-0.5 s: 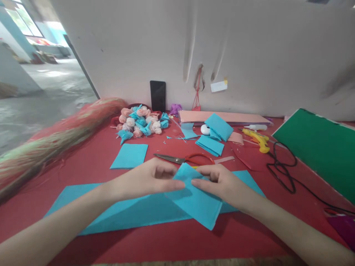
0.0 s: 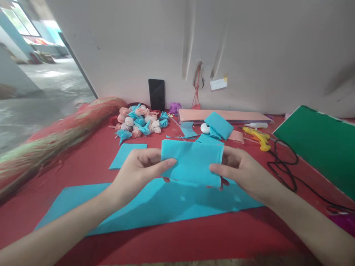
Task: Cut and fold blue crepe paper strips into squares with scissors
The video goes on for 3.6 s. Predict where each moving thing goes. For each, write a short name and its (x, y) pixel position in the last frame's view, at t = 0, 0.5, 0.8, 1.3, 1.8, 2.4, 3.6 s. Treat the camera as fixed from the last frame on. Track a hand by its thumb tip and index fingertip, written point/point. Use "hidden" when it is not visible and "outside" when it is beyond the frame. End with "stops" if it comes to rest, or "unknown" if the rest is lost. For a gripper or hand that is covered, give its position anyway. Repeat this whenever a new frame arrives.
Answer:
blue crepe paper square stack: (192, 163) (192, 176) (195, 182) (196, 188) (194, 184) (194, 204) (182, 213)
left hand: (177, 162)/(171, 172) (176, 168)/(187, 171) (170, 179)/(186, 191) (169, 185)/(184, 215) (160, 190)/(175, 215) (163, 163)/(168, 176) (201, 208)/(191, 222)
right hand: (205, 170)/(209, 167) (216, 169)/(209, 168) (222, 176)/(221, 184) (233, 178)/(236, 202) (224, 172)/(237, 192) (215, 180)/(234, 198) (194, 207)/(203, 212)

